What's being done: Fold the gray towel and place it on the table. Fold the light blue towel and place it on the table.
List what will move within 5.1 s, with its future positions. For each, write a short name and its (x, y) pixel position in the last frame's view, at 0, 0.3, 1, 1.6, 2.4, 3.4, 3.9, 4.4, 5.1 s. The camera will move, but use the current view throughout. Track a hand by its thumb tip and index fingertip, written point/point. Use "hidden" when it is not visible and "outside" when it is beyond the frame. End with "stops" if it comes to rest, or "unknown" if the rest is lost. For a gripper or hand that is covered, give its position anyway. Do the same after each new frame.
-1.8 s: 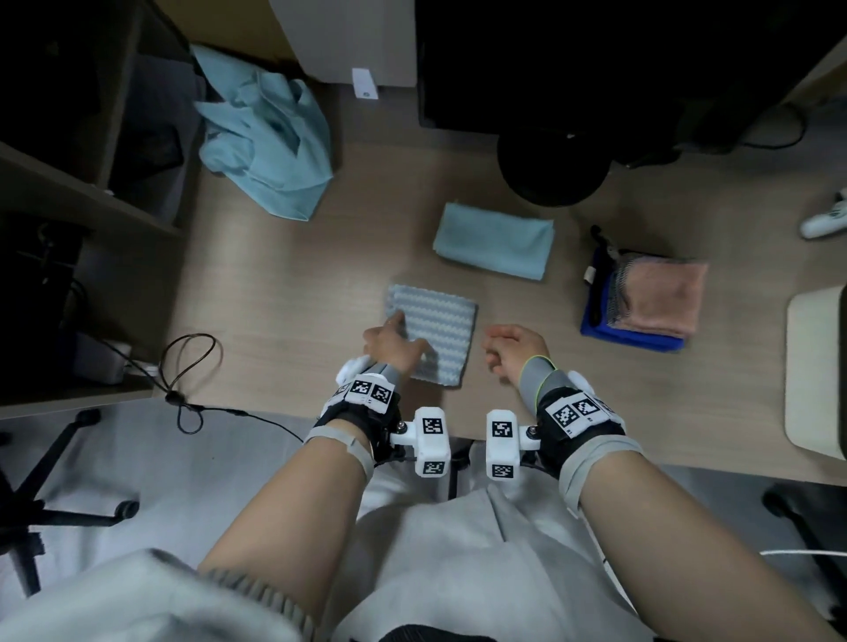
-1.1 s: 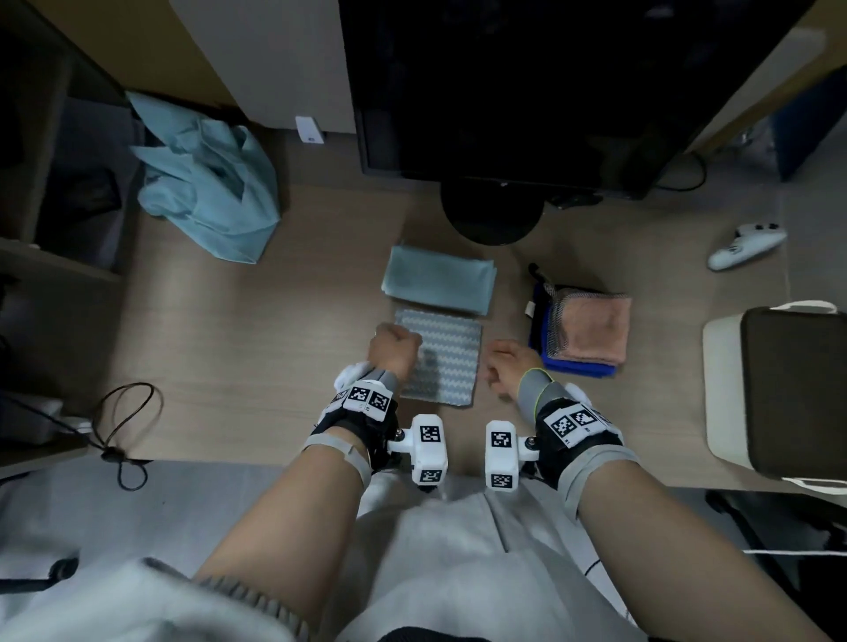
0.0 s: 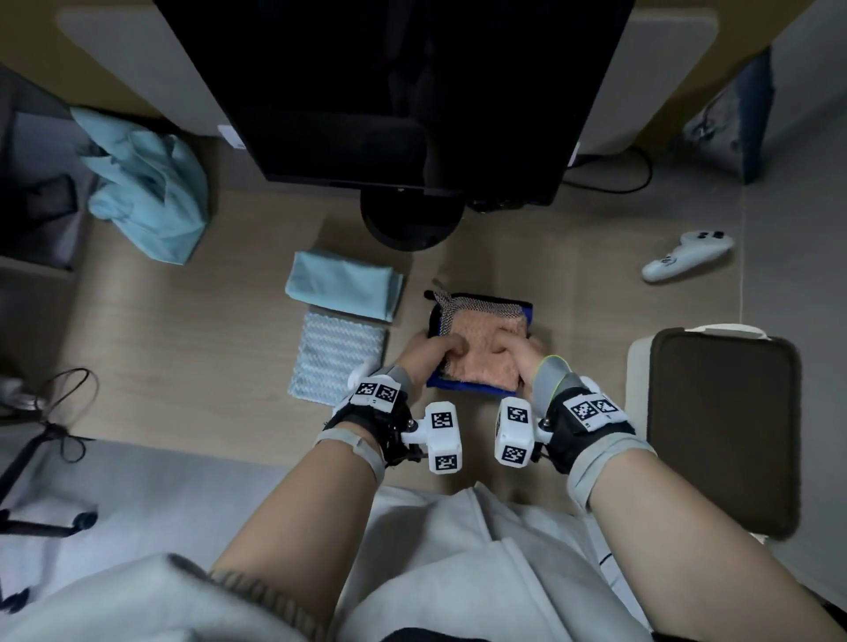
stack of folded towels with pink top: (480, 344) (420, 351) (296, 365) (317, 364) (320, 358) (300, 341) stops
light blue towel: (152, 195) (152, 195) (152, 195) (152, 195) (152, 195) (152, 195) (152, 195) (152, 195) (171, 286)
left hand: (468, 352)/(463, 344) (396, 370)/(400, 355) (258, 381)/(261, 372) (286, 375)/(299, 355) (289, 359)/(284, 347) (212, 326)/(218, 327) (115, 283)/(120, 287) (86, 279)/(82, 280) (81, 316)/(84, 289)
right hand: (486, 350)/(494, 347) (425, 356)/(435, 346) (302, 353)/(322, 355) (320, 364)/(347, 352) (335, 355)/(383, 341) (289, 299)/(295, 315) (164, 251)/(180, 247) (135, 274)/(168, 256) (158, 317)/(137, 301)

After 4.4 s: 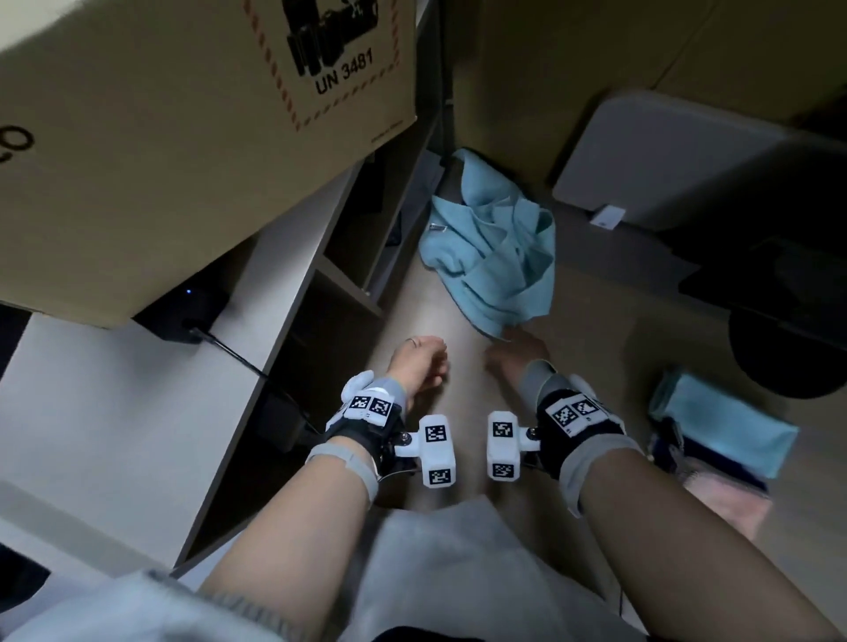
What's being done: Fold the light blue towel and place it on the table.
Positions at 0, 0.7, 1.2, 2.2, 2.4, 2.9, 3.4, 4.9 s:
light blue towel: (495, 258) (562, 391) (559, 401) (539, 426) (561, 416) (603, 344) (503, 466) (515, 451)
light blue towel: hidden (604, 334) (588, 338) (557, 346) stops
left hand: (443, 345)/(444, 347) (552, 442)/(561, 412) (530, 412)/(514, 395) (427, 393)/(443, 397) (474, 411)/(484, 414) (454, 383)/(463, 379) (384, 472)/(387, 465) (451, 386)/(455, 391)
right hand: (486, 348)/(504, 327) (633, 463)/(612, 438) (694, 477)/(661, 417) (653, 501)/(670, 509) (688, 480)/(680, 471) (826, 476)/(825, 474) (591, 560)/(597, 549) (588, 465)/(642, 480)

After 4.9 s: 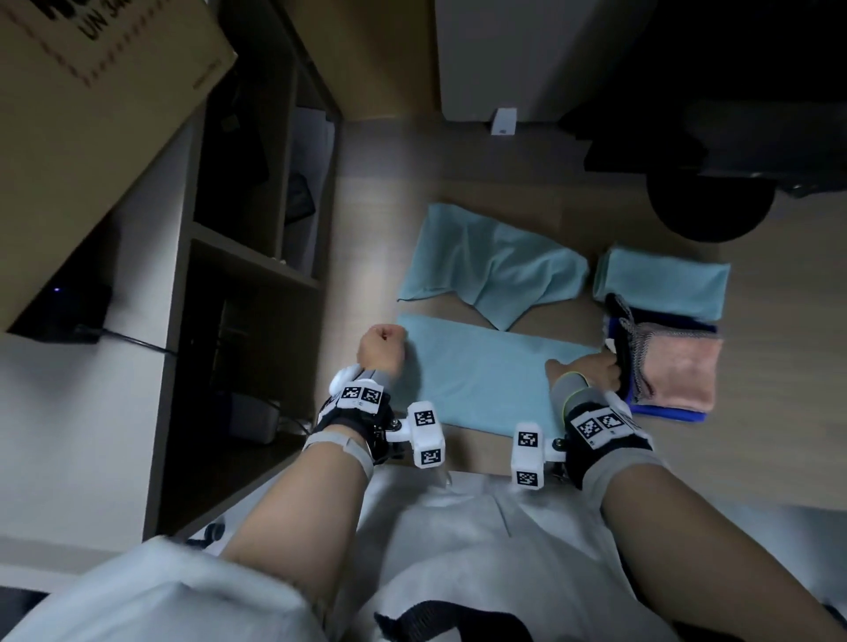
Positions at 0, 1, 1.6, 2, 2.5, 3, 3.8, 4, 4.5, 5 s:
light blue towel: (483, 375) (487, 370) (458, 381) (438, 381) (446, 363) (442, 375) (452, 391) (464, 407) (486, 431) (480, 434)
left hand: (401, 331)/(407, 334) (412, 366)/(396, 356) (402, 376)/(402, 366) (386, 368)/(405, 373) (376, 359)/(393, 369) (415, 378)/(416, 375) (428, 410)/(417, 421) (448, 420)/(420, 432) (450, 449)/(456, 433) (425, 454)/(446, 460)
right hand: (549, 363)/(602, 361) (556, 347)/(580, 328) (498, 369)/(510, 369) (422, 369)/(436, 363) (391, 364)/(409, 352) (473, 369)/(470, 370) (478, 409)/(484, 416) (495, 430)/(492, 426) (540, 471)/(532, 453) (527, 452)/(519, 445)

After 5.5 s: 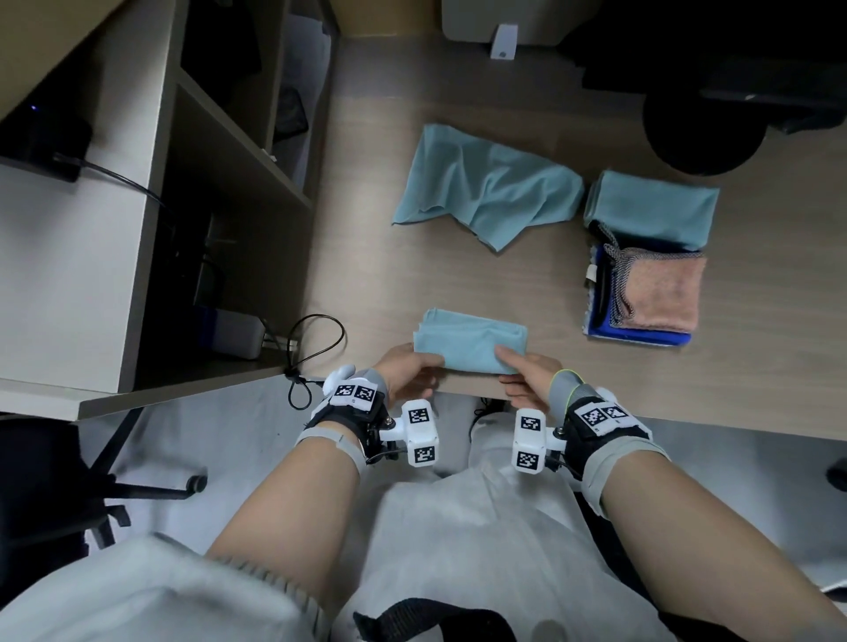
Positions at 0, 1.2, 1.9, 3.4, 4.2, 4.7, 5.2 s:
light blue towel: (470, 342) (542, 284) (649, 204) (679, 204) stops
light blue towel: (486, 185) (486, 185) (486, 185) (486, 185) (453, 163) (474, 172) (550, 260)
left hand: (441, 363)/(441, 359) (506, 263)/(491, 282) (623, 164)/(588, 176) (595, 166)/(602, 167) (411, 221)/(411, 209) (475, 146)/(452, 120) (563, 212)/(560, 156)
right hand: (496, 352)/(503, 364) (589, 273)/(594, 281) (695, 215)/(697, 198) (687, 170)/(683, 174) (483, 210)/(477, 197) (517, 157)/(506, 172) (572, 207)/(577, 214)

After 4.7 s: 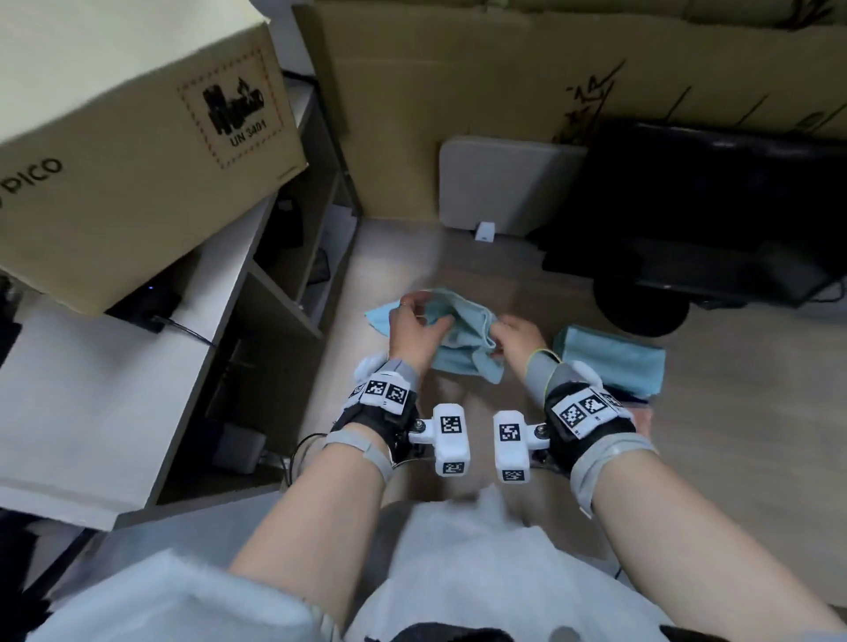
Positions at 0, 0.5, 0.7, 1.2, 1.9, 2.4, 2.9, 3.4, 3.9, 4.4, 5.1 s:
light blue towel: (454, 334) (511, 410) (504, 415) (420, 388) (458, 370) (443, 385) (440, 386) (428, 426) (439, 275) (430, 299) (438, 415)
left hand: (453, 318)/(438, 298) (516, 375)/(511, 335) (504, 366)/(497, 362) (411, 336)/(423, 331) (388, 340)/(394, 343) (437, 338)/(439, 361) (346, 334)/(345, 336) (343, 400)/(345, 412) (338, 207)/(350, 221) (322, 304)/(329, 312) (333, 390)/(338, 394)
right hand: (484, 329)/(476, 337) (521, 372)/(523, 379) (506, 363)/(517, 372) (449, 344)/(440, 335) (536, 324)/(524, 326) (470, 378)/(482, 345) (539, 345)/(537, 354) (519, 422)/(517, 432) (552, 242)/(540, 246) (547, 325)/(534, 330) (536, 390)/(530, 395)

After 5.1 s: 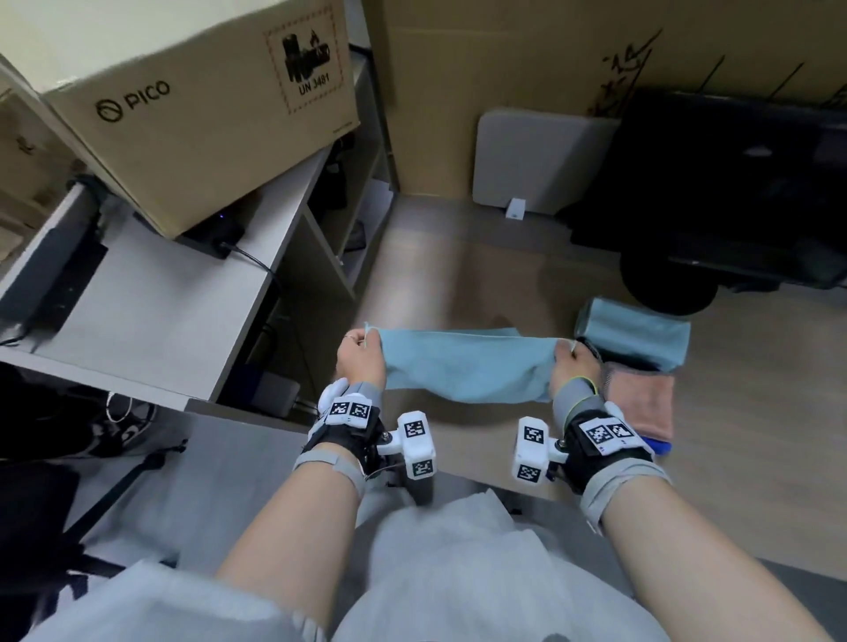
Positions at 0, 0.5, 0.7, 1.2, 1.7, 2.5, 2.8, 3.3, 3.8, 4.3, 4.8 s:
light blue towel: (467, 364) (472, 323) (458, 313) (474, 191) (475, 340) (471, 358) (473, 358) (465, 357) (462, 344) stops
left hand: (370, 331)/(375, 338) (349, 250)/(355, 256) (354, 224)/(363, 232) (358, 146)/(369, 161) (382, 334)/(389, 341) (397, 324)/(401, 329) (403, 321)/(398, 324) (399, 331)/(392, 328) (389, 314)/(385, 317) (383, 312)/(378, 317) (372, 318)/(372, 318)
right hand: (563, 343)/(557, 351) (585, 264)/(578, 278) (570, 252)/(565, 276) (620, 170)/(601, 186) (576, 356)/(578, 363) (553, 340)/(557, 349) (548, 333)/(560, 342) (507, 339)/(524, 339) (529, 323)/(533, 322) (535, 322)/(540, 330) (539, 314)/(558, 325)

